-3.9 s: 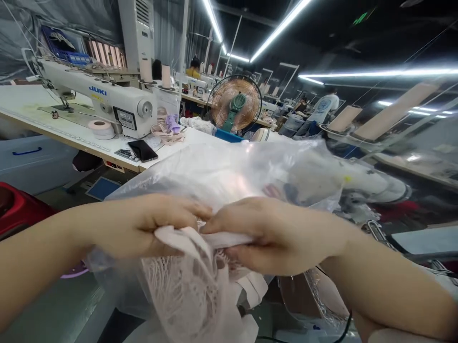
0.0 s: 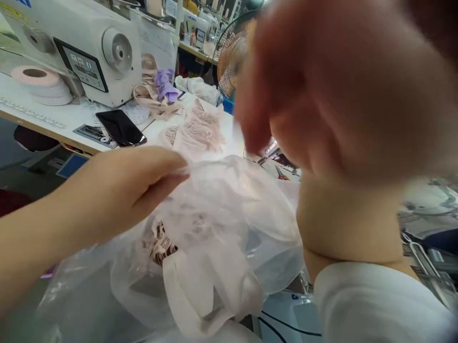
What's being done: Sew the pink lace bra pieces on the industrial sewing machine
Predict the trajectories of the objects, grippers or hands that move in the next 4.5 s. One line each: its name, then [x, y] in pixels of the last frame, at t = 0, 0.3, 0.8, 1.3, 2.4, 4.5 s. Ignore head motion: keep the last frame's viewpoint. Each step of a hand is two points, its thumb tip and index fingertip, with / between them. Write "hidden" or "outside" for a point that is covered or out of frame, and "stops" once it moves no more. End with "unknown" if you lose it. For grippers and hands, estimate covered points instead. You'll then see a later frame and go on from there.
large clear plastic bag: [186, 243] [234, 231] [234, 258] [234, 274] [226, 218] [226, 218]
bundle of plain pale pink fabric panels: [211, 281] [233, 329] hidden [421, 237] [171, 120] [183, 151]
left hand: [188, 168]/[168, 179] [250, 153]/[198, 163] [255, 173]/[217, 184] [235, 249]/[229, 224] [136, 58]/[146, 52] [173, 150]/[178, 151]

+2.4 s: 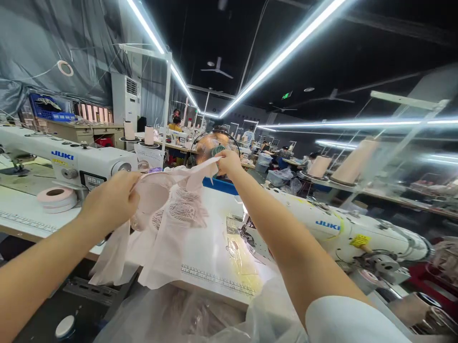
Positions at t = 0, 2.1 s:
bundle of plain pale pink fabric panels: [157, 214] [169, 236]
left hand: [136, 191]/[142, 183] [160, 237]/[166, 236]
right hand: [219, 160]/[214, 158] [183, 208]/[187, 205]

